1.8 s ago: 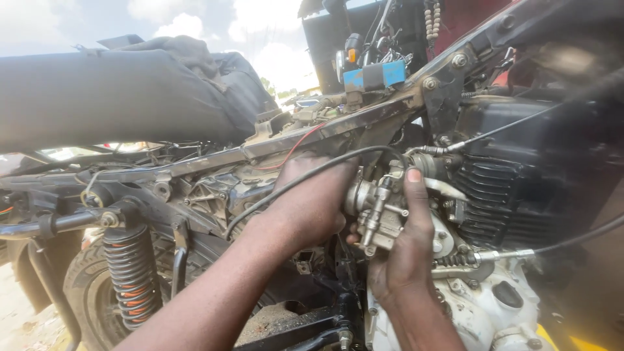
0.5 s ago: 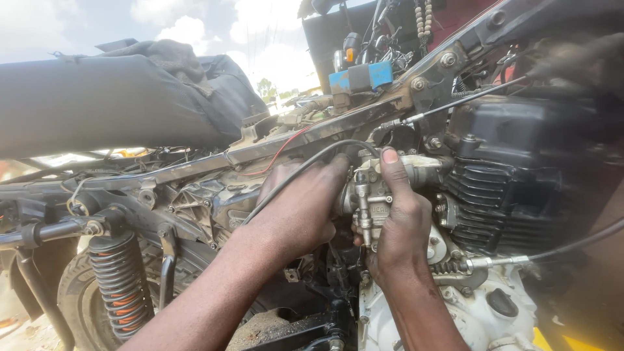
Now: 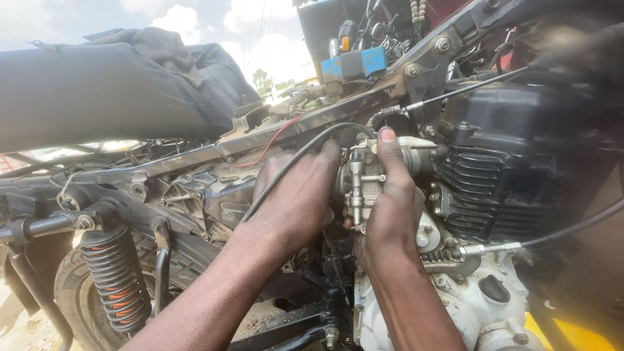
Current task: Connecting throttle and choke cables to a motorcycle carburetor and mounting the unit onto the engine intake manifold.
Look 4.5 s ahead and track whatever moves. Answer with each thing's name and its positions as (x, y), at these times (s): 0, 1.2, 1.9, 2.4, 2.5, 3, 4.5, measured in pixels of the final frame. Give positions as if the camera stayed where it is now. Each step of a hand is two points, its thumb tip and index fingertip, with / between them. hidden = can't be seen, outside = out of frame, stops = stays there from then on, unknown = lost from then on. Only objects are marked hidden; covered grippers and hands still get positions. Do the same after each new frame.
silver metal carburetor: (369, 181) (373, 178) (370, 189) (366, 178) (371, 181) (387, 183) (412, 176)
metal hose clamp ring: (342, 179) (342, 171) (341, 177) (341, 171) (344, 173) (356, 179) hidden
left hand: (315, 209)/(322, 171) (337, 180)/(334, 190) (318, 199)/(329, 173) (329, 184)/(320, 190) (331, 177)/(332, 178) (340, 210)/(364, 149) (340, 198)/(354, 164)
right hand: (386, 130)/(355, 152) (389, 134)/(355, 152) (396, 150)/(353, 154) (394, 138)/(353, 147) (392, 141)/(351, 148) (404, 152)/(369, 180) (405, 137)/(384, 171)

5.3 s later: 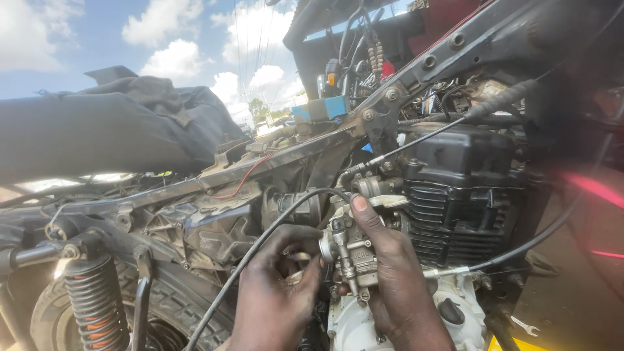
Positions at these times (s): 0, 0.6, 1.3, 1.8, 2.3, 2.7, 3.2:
silver metal carburetor: (355, 248) (324, 262) (342, 273) (328, 265) stops
metal hose clamp ring: (297, 268) (311, 287) (346, 338) (321, 315) (332, 321) (343, 322) (358, 325)
left hand: (320, 264)/(323, 236) (312, 286)/(317, 260) (345, 315)/(355, 321) (354, 323)/(350, 308) (336, 296)/(370, 318) (369, 334)/(374, 336) (369, 295)/(380, 326)
right hand: (353, 201)/(328, 237) (317, 220)/(362, 269) (361, 326)/(370, 245) (552, 344)/outside unknown

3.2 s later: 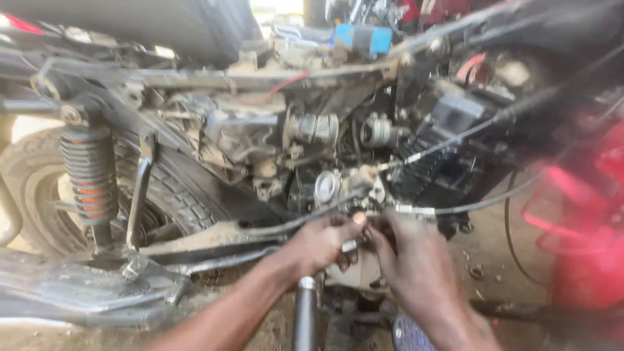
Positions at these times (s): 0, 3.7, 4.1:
metal hose clamp ring: (351, 240) (325, 143) (322, 145)
black-handled screwdriver: (306, 307) hidden (400, 212)
left hand: (366, 221)/(366, 244) (335, 118)/(321, 117) (335, 119)/(332, 117)

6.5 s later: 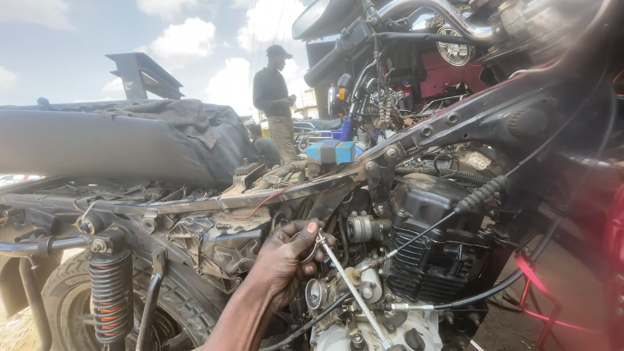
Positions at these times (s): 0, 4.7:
metal hose clamp ring: (305, 245) (307, 276)
black-handled screwdriver: (375, 327) (390, 272)
left hand: (317, 225)/(313, 227) (317, 263)/(311, 262)
right hand: (498, 340)/(504, 338) (355, 290)/(370, 264)

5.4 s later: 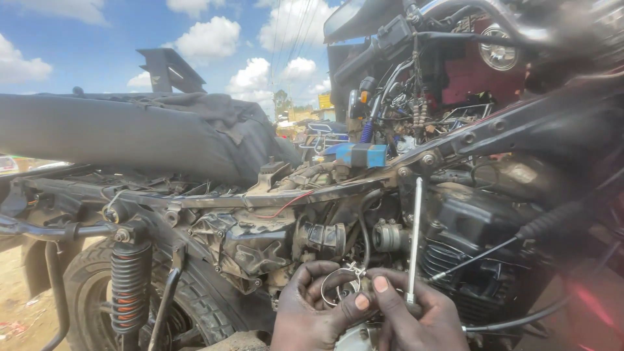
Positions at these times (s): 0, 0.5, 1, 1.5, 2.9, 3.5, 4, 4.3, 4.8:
metal hose clamp ring: (341, 287) (379, 274) (349, 254) (344, 252) (341, 246) stops
black-handled screwdriver: (411, 283) (432, 267) (379, 250) (370, 228) (367, 247) (366, 246) (367, 253) (357, 250) (351, 242)
left hand: (364, 296)/(339, 272) (305, 265)/(330, 216) (323, 263)/(347, 234) (327, 267)/(341, 239) (327, 263)/(333, 245) (331, 268)/(331, 244) (324, 253)/(326, 243) (325, 261)/(325, 240) (321, 257)/(326, 231)
right hand: (376, 281)/(367, 277) (383, 271)/(392, 270) (354, 256)/(356, 255) (346, 241)/(347, 248) (351, 266)/(344, 227) (351, 264)/(341, 226) (348, 271)/(336, 230) (345, 268)/(339, 239) (349, 271)/(338, 236)

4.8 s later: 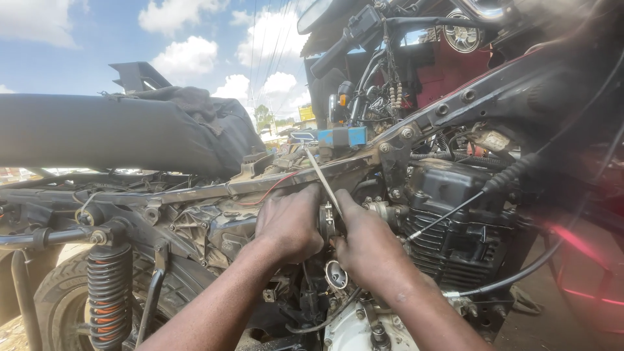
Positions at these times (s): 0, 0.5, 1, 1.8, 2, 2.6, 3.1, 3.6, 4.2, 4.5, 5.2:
black-handled screwdriver: (340, 214) (334, 214) (354, 219) (350, 220) (346, 222) (345, 226) (335, 228) (337, 233) (355, 253) (351, 273) (351, 277)
left hand: (312, 235)/(315, 211) (307, 239)/(315, 214) (312, 237)/(324, 217) (326, 236)/(343, 206) (297, 225)/(337, 200) (308, 227)/(316, 218) (301, 230)/(319, 217) (318, 251)/(320, 241) (326, 209)/(335, 227) (337, 205)/(323, 218) (334, 208)/(350, 217)
right hand: (341, 243)/(327, 211) (339, 244)/(327, 217) (338, 223)/(328, 215) (337, 214)/(333, 210) (327, 223)/(321, 232) (329, 229)/(322, 241) (323, 234)/(320, 234) (328, 240)/(313, 249) (335, 259)/(317, 247) (324, 260)/(314, 242) (326, 261)/(310, 234)

